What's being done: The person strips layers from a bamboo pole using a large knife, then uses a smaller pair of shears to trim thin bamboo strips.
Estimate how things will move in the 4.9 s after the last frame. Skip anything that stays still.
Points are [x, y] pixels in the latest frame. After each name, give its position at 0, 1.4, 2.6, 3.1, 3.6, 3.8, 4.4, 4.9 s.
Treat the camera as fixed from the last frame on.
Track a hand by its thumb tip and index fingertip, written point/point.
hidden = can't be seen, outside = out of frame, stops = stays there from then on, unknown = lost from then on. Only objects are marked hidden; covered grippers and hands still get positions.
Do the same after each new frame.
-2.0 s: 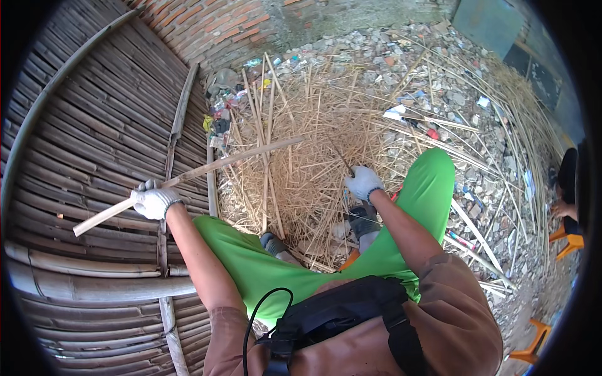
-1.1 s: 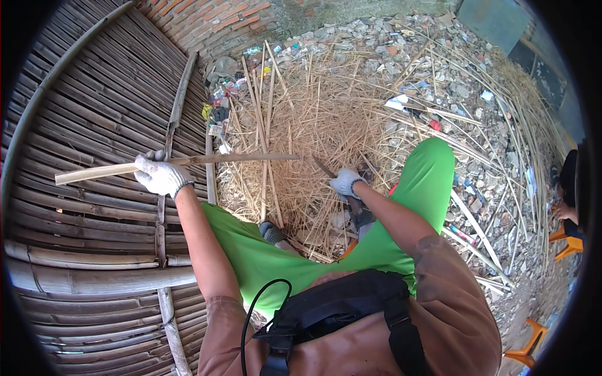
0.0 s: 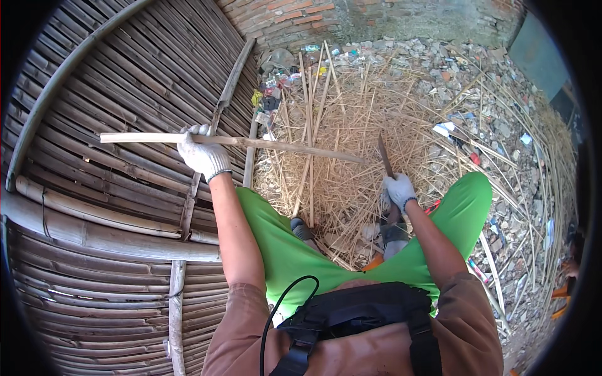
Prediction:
long flat bamboo strip: [230, 141] [246, 130] [255, 117] [255, 116] [263, 109] [260, 105] [267, 114] [270, 124]
large knife with curved handle: [388, 164] [330, 198] [307, 170] [294, 156] [316, 157] [312, 150] [304, 154] [305, 165]
left hand: [186, 132]/[185, 129] [239, 114]/[252, 122] [231, 84]/[239, 111] [235, 88]/[247, 109] [253, 83]/[263, 106] [253, 81]/[262, 102] [243, 80]/[249, 109] [233, 88]/[236, 116]
right hand: [385, 178]/[384, 184] [328, 210]/[332, 207] [314, 197]/[316, 199] [301, 181]/[306, 187] [320, 184]/[327, 189] [315, 177]/[323, 181] [315, 184]/[321, 190] [316, 193]/[322, 198]

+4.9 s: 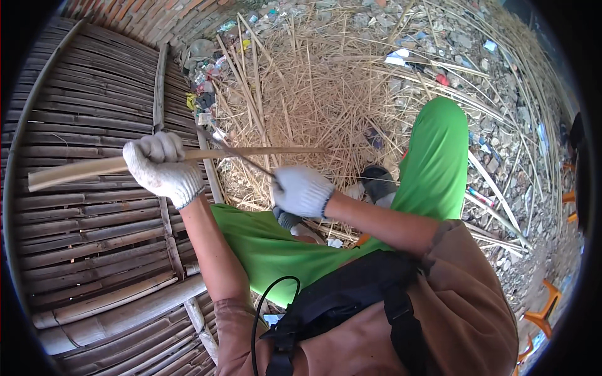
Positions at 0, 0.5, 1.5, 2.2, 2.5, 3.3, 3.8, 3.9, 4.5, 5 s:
long flat bamboo strip: [186, 155] [189, 160] [185, 159] [188, 155] [194, 152] [187, 161] [163, 184] stops
large knife with curved handle: [254, 164] [257, 171] [269, 172] [337, 187] [295, 171] [321, 171] [322, 183] stops
left hand: [128, 143]/[149, 166] [125, 151]/[142, 165] [114, 170]/[141, 158] [116, 155]/[141, 157] [117, 155]/[145, 152] [129, 151]/[147, 161] [119, 178]/[133, 184] stops
right hand: [277, 190]/[287, 190] [282, 199]/[287, 198] [282, 191]/[289, 191] [332, 197]/[338, 196] [300, 189]/[307, 189] [323, 193]/[333, 194] [327, 202]/[336, 204] stops

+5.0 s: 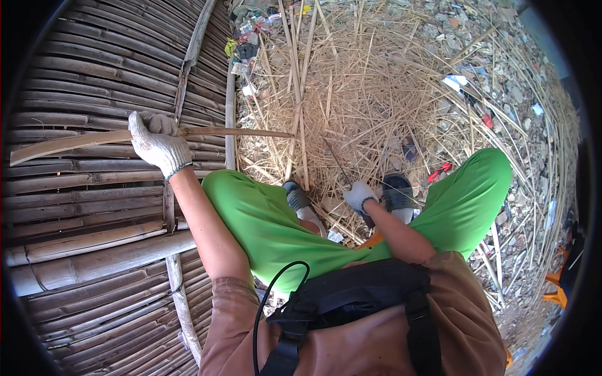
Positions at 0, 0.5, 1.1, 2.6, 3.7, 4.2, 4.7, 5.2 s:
long flat bamboo strip: [182, 131] [196, 123] [199, 115] [198, 115] [210, 68] [216, 52] [217, 50] [230, 36]
large knife with curved handle: [343, 174] [343, 174] [343, 174] [343, 174] [361, 175] [363, 172] [368, 165] [373, 82]
left hand: [134, 111]/[148, 119] [151, 99]/[168, 111] [157, 89]/[169, 106] [152, 86]/[165, 105] [240, 63]/[241, 69] [204, 43]/[211, 39] [204, 35]/[226, 32] [242, 9]/[249, 12]
right hand: [346, 194]/[353, 195] [345, 195]/[352, 197] [346, 193]/[354, 195] [346, 193]/[351, 191] [357, 192]/[357, 199] [353, 187]/[354, 191] [360, 180]/[358, 181] [368, 107]/[370, 111]

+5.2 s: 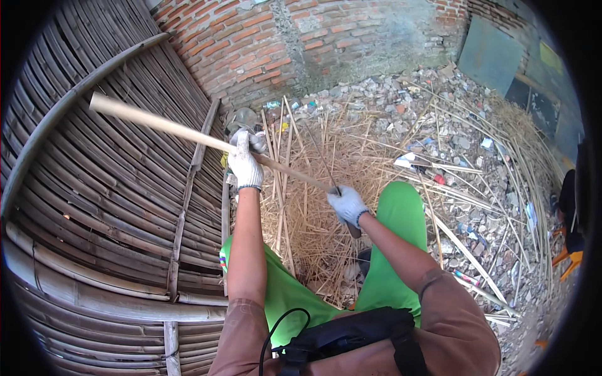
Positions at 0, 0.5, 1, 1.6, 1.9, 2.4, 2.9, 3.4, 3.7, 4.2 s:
long flat bamboo strip: [235, 150] [229, 152] [226, 169] [229, 168] [231, 175] [240, 172] [245, 172] [286, 166] [301, 148] [290, 145]
large knife with curved handle: [331, 179] [319, 199] [311, 199] [347, 198] [348, 198] [355, 194] [362, 198] [398, 138] [412, 98] [326, 92]
left hand: [243, 132]/[247, 134] [227, 133]/[233, 134] [216, 148]/[224, 149] [187, 156]/[194, 156] [180, 164]/[186, 165] [183, 162]/[188, 163] [185, 166]/[190, 175] [210, 174]/[210, 183] [235, 176]/[252, 177] [280, 170]/[272, 152]
right hand: [330, 197]/[333, 201] [320, 216]/[326, 218] [315, 217]/[318, 218] [341, 208]/[339, 215] [344, 207]/[349, 214] [351, 206]/[353, 209] [356, 204]/[353, 213] [387, 138]/[382, 143] [401, 94]/[394, 99] [288, 67]/[296, 81]

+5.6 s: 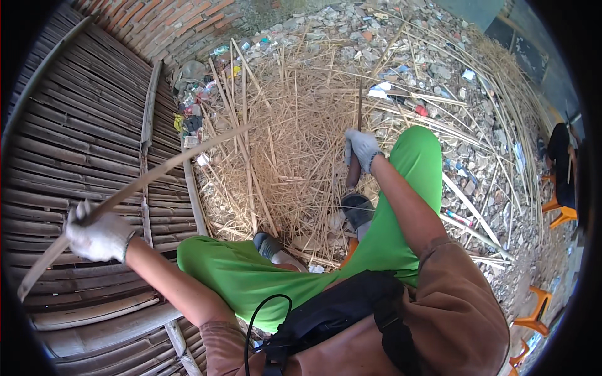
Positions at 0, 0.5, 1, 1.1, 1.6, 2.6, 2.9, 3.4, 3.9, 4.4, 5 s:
long flat bamboo strip: [146, 180] [180, 148] [217, 114] [198, 121] [256, 110] [298, 140] [313, 130] [169, 123] [164, 187] [217, 171] [207, 171]
large knife with curved handle: [359, 127] [348, 125] [347, 125] [347, 125] [348, 127] [336, 138] [332, 142] [327, 133] [332, 138] [333, 135] [328, 133]
left hand: [70, 220]/[73, 207] [76, 185]/[80, 184] [146, 129]/[145, 118] [133, 141]/[130, 130] [215, 143]/[215, 134] [277, 191]/[279, 170] [289, 200]/[298, 181] [29, 176]/[36, 153] [139, 69]/[149, 68] [211, 72]/[207, 71] [106, 29]/[124, 31]
right hand: [344, 132]/[345, 144] [335, 133]/[337, 147] [334, 136]/[336, 147] [335, 135]/[338, 145] [337, 135]/[341, 147] [326, 148]/[331, 152] [324, 151]/[330, 155] [322, 148]/[327, 155] [324, 146]/[330, 156] [323, 144]/[329, 154] [318, 143]/[326, 156]

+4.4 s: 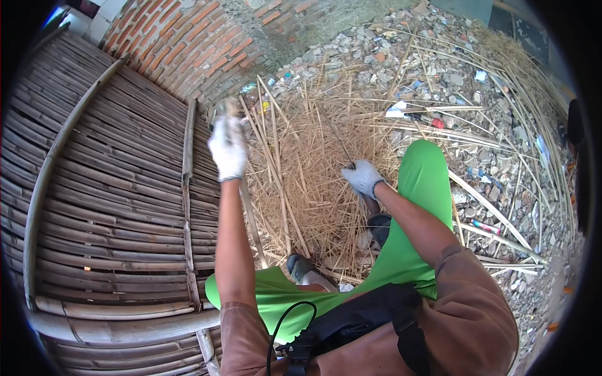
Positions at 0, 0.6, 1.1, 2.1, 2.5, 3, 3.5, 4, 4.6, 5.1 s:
long flat bamboo strip: [246, 197] [235, 196] [237, 191] [305, 223] [311, 224] [314, 210] [312, 207] [315, 215] [340, 193] [214, 175]
large knife with curved handle: [350, 161] [345, 159] [337, 161] [332, 170] [321, 169] [318, 172] [318, 168] [321, 170] [358, 144] [366, 143]
left hand: [234, 119]/[231, 117] [147, 92]/[160, 93] [150, 76]/[164, 74] [293, 172]/[298, 175] [301, 169]/[305, 170] [310, 164]/[310, 163] [301, 144]/[303, 144] [303, 138]/[303, 146] [343, 236]/[340, 233] [218, 172]/[224, 169]
right hand: [342, 170]/[349, 179] [337, 170]/[345, 181] [331, 173]/[338, 182] [333, 187]/[335, 189] [315, 190]/[320, 194] [310, 194]/[313, 197] [309, 192]/[310, 194] [312, 191]/[312, 191] [340, 150]/[339, 153] [350, 145]/[352, 154]

